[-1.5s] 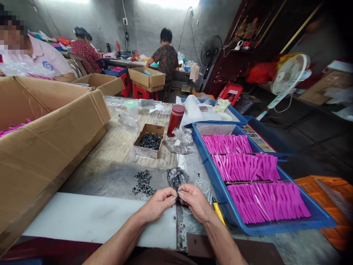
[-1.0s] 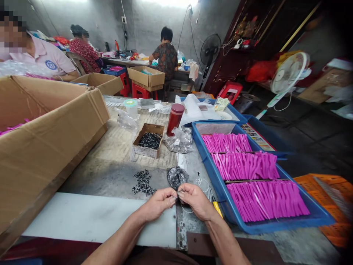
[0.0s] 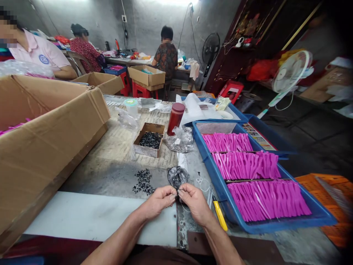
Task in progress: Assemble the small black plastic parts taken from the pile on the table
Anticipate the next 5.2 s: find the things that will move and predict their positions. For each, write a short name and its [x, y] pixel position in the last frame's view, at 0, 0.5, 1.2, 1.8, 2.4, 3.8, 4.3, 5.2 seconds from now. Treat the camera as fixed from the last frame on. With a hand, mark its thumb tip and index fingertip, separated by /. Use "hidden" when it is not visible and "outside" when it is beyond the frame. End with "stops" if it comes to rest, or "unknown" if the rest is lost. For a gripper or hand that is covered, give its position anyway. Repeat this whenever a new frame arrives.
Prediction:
thin metal tool with white string loop: [179, 191] [179, 192] [178, 191] [184, 192] [184, 192] [180, 184] [180, 184] [181, 180]
small black plastic part: [177, 193] [177, 192] [176, 191] [147, 137] hidden hidden hidden hidden
small black plastic part: hidden hidden hidden hidden hidden [165, 174] [164, 180] [166, 183]
left hand: [177, 197]/[175, 200] [177, 197]/[174, 200] [176, 196]/[174, 199] [146, 138]/[148, 139] [150, 177]/[151, 176] [164, 180]/[165, 176] [163, 182]/[164, 182] [168, 185]/[166, 187]
right hand: [178, 190]/[181, 196] [177, 192]/[181, 198] [177, 191]/[179, 196] [183, 192]/[182, 196] [183, 194]/[181, 196] [179, 181]/[177, 182] [178, 180]/[177, 182] [183, 182]/[175, 178]

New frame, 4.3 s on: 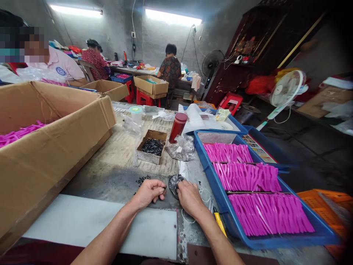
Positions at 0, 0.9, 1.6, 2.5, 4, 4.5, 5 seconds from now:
small black plastic part: [165, 188] [168, 190] [179, 194] [178, 195] stops
left hand: [165, 190]/[165, 190] [170, 193]/[168, 194] [179, 196]/[177, 197] [176, 196]/[177, 198] [175, 196]/[177, 200] stops
right hand: [180, 189]/[178, 191] [185, 190]/[177, 186] [183, 193]/[182, 195] [182, 194]/[181, 196] [180, 194]/[179, 198] [179, 195]/[178, 201] [178, 195]/[178, 201]

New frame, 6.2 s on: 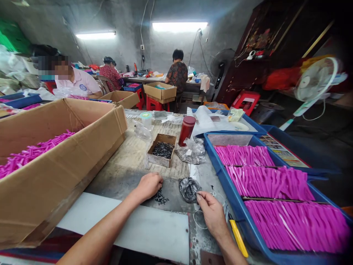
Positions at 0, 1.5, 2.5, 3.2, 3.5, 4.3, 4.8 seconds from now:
thin metal tool with white string loop: [198, 194] [193, 195] [194, 192] stops
small black plastic part: hidden [180, 186] [185, 192] stops
left hand: [158, 185]/[161, 186] [179, 191]/[184, 190] [185, 194]/[187, 194] [186, 194]/[185, 194] [186, 194]/[187, 195] [186, 192]/[183, 193] [185, 193]/[183, 193]
right hand: [198, 195]/[194, 193] [193, 191]/[191, 193] [196, 194]/[188, 186] [189, 194]/[189, 196] [188, 192]/[188, 193] stops

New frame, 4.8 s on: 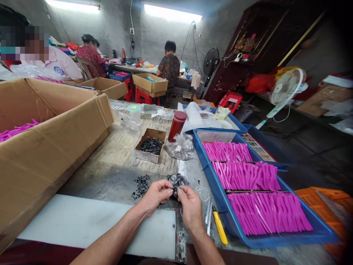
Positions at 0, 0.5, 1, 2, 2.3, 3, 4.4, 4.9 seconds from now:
small black plastic part: [175, 189] [175, 190] [176, 191] [176, 192] [175, 192] [153, 151] hidden hidden
left hand: [174, 191]/[172, 190] [176, 193]/[173, 191] [177, 194]/[173, 192] [174, 192]/[175, 196] [173, 192]/[174, 197] [152, 153]/[154, 154] [150, 188]/[150, 190] [148, 184]/[150, 189]
right hand: [178, 189]/[177, 191] [178, 189]/[176, 190] [180, 189]/[178, 191] [178, 191]/[177, 194] [177, 190]/[176, 195] [186, 191]/[181, 189] [181, 187]/[177, 188] [179, 187]/[177, 189]

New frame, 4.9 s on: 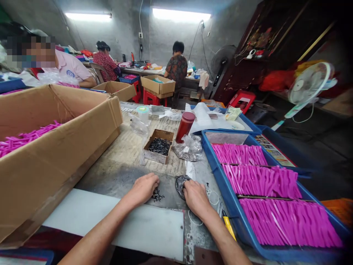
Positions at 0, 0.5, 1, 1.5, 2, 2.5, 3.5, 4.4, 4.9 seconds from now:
thin metal tool with white string loop: [185, 191] [185, 192] [185, 192] [186, 191] [184, 189] [189, 185] [186, 186] stops
small black plastic part: hidden hidden hidden hidden [171, 184] [182, 185] stops
left hand: [156, 183]/[158, 188] [155, 189]/[158, 192] [155, 188]/[157, 192] [156, 189]/[158, 191] [167, 186]/[171, 188] [183, 188]/[182, 188] [185, 186]/[182, 186] [183, 184]/[181, 185] [184, 186]/[183, 188]

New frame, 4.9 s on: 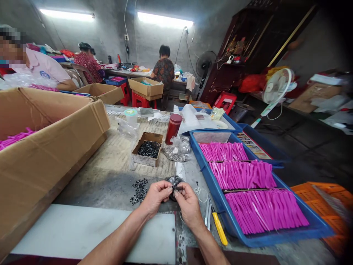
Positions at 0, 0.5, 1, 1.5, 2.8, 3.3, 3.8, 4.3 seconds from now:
thin metal tool with white string loop: [176, 188] [177, 189] [177, 189] [177, 191] [180, 188] [185, 192] [187, 196] [186, 196]
small black plastic part: [173, 188] [174, 188] [174, 189] [174, 191] [172, 189] [149, 154] hidden hidden
left hand: [173, 188]/[173, 190] [174, 189]/[173, 192] [174, 189]/[173, 192] [174, 191]/[173, 195] [173, 190]/[172, 192] [150, 156]/[151, 157] [145, 173]/[149, 174] [144, 189]/[147, 192]
right hand: [175, 192]/[176, 189] [175, 192]/[177, 189] [175, 192]/[177, 190] [175, 194]/[178, 189] [178, 188]/[179, 185] [184, 193]/[183, 191] [185, 197]/[184, 196] [184, 196]/[183, 195]

